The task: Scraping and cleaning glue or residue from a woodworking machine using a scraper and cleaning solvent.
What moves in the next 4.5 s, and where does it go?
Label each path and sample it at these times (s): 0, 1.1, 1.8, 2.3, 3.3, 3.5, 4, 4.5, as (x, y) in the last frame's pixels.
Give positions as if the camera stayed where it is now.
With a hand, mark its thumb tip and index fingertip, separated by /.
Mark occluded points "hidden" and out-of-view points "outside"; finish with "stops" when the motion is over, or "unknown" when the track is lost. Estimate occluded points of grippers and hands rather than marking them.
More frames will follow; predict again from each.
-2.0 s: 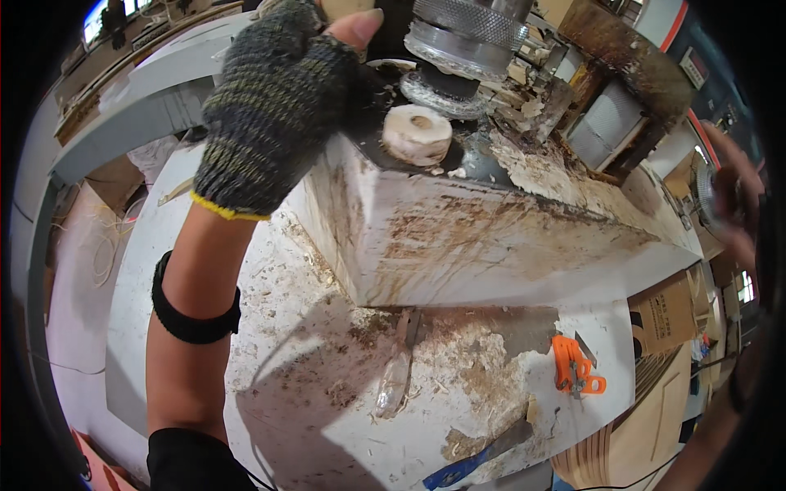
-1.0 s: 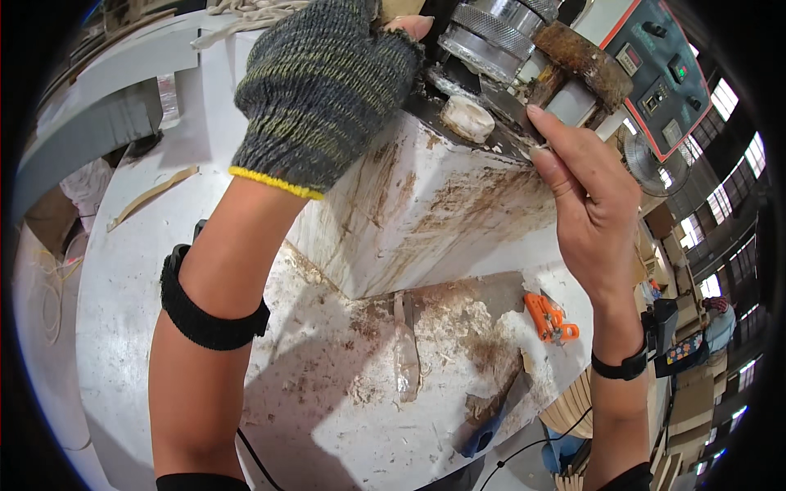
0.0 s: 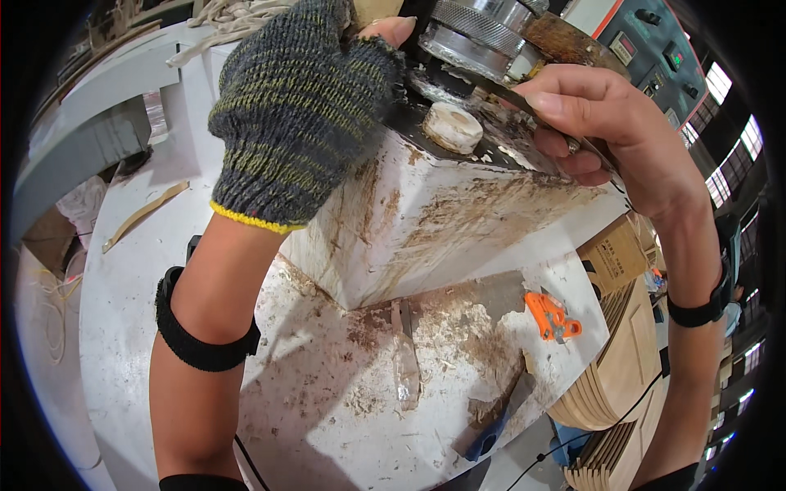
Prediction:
metal utility knife: (531, 108) (533, 112) (504, 110) (529, 121) (545, 114) (550, 107) (581, 183) (594, 230)
left hand: (406, 11)/(379, 10) (403, 10)/(370, 4) (407, 29)/(371, 38) (408, 25)/(355, 36) (410, 17)/(376, 7) (392, 24)/(359, 1) (409, 61)/(359, 14) (433, 92)/(386, 79)
right hand: (537, 99)/(518, 113) (544, 110)/(526, 119) (529, 118)/(516, 95) (536, 114)/(530, 129) (554, 110)/(541, 116) (550, 103)/(544, 117) (558, 127)/(541, 114) (599, 248)/(587, 230)

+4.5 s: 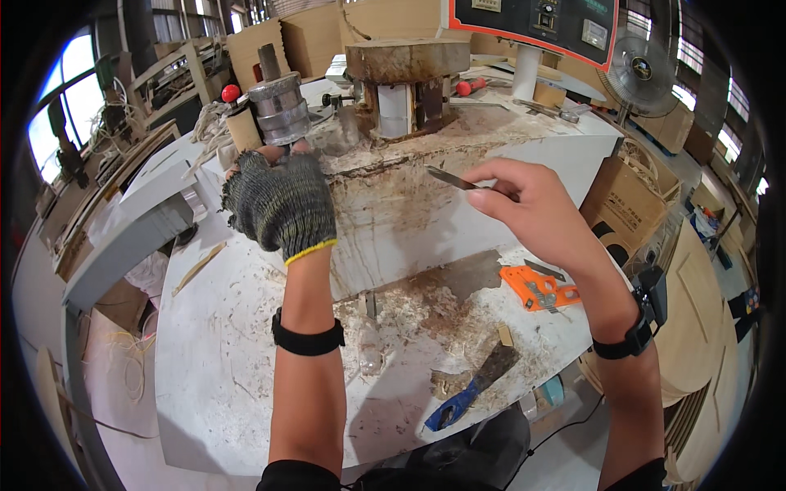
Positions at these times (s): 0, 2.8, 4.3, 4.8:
metal utility knife: (473, 187) hidden (345, 141) (332, 149)
left hand: (306, 151)/(278, 158) (241, 114)/(242, 113) unknown
right hand: (477, 200)/(475, 188) (491, 104)/(455, 72) (352, 148)/(341, 127) (335, 150)/(339, 140)

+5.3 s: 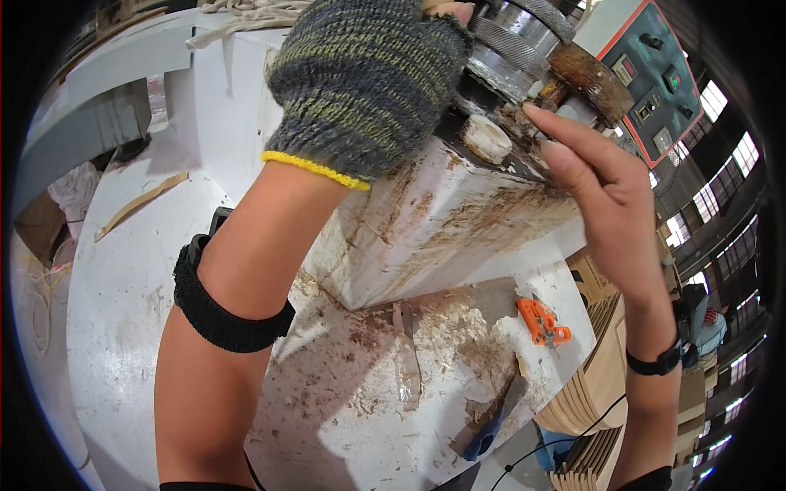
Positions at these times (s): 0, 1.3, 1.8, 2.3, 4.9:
metal utility knife: (538, 135) (555, 116) (596, 225) (607, 280) hidden
left hand: (462, 9)/outside (470, 19)/(411, 15) (416, 4)/outside (453, 102)/(416, 89) outside/(338, 17)
right hand: (556, 148)/(540, 107) (569, 118)/(543, 116) (593, 241)/(575, 211) (609, 298)/(602, 270) unknown

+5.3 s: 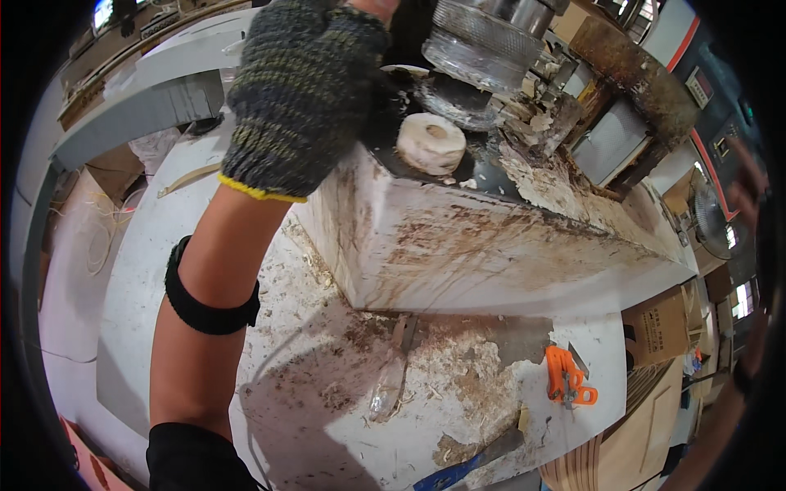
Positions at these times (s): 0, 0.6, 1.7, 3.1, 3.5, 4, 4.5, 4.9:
metal utility knife: hidden (539, 169) (529, 131) (443, 453) (569, 326) (518, 151) (671, 223) (528, 157)
left hand: outside/(381, 4) outside/(386, 7) outside/(396, 15) (330, 375)/(328, 355) (284, 108)/(264, 78) (391, 61)/(357, 46) (399, 53)/(363, 34) (399, 60)/(368, 33)
right hand: (723, 228)/(716, 162) (556, 214)/(518, 111) (532, 129)/(518, 123) (498, 473)/(454, 420) (554, 384)/(572, 288) (510, 182)/(508, 121) (656, 250)/(652, 190) (545, 205)/(519, 128)

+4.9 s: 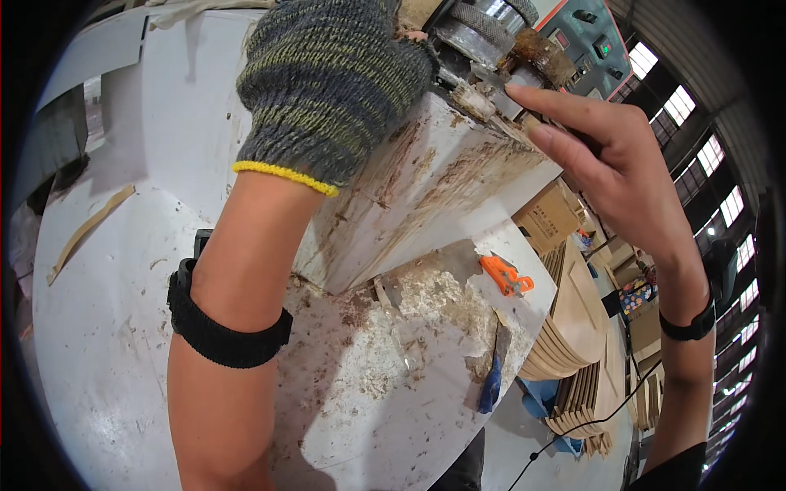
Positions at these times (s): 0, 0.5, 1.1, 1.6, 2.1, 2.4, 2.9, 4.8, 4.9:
metal utility knife: (528, 110) (586, 128) (532, 120) (559, 128) (565, 106) (557, 207) (499, 305) (525, 132) (524, 125)
left hand: (405, 39)/(367, 12) (426, 31)/outside (417, 45)/(378, 7) (419, 38)/outside (405, 41)/outside (411, 38)/outside (463, 69)/(441, 30) (412, 29)/outside (412, 30)/outside
right hand: (545, 134)/(517, 95) (594, 136)/(578, 116) (538, 136)/(519, 103) (575, 159)/(554, 122) (564, 135)/(550, 107) (555, 223)/(552, 185) (494, 316)/(495, 291) (528, 144)/(513, 112) (529, 141)/(513, 109)

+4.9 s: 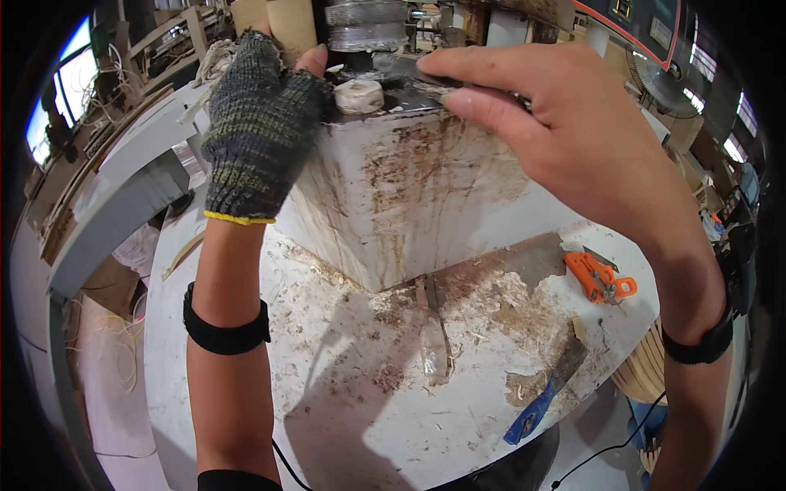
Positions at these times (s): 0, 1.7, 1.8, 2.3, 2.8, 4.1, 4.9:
metal utility knife: (457, 83) (542, 289) (544, 289) (533, 294) (580, 275) hidden (465, 218)
left hand: (321, 51)/(296, 33) (275, 89)/(267, 60) (277, 91)/(271, 59) (308, 100)/(284, 89) (230, 198)/(242, 243) (432, 389)/(445, 437) (375, 154)/(391, 205)
right hand: (464, 101)/(439, 71) (555, 312)/(557, 292) (558, 312)/(559, 292) (558, 313)/(556, 298) (590, 290)/(595, 292) (651, 151)/(650, 176) (461, 219)/(468, 247)

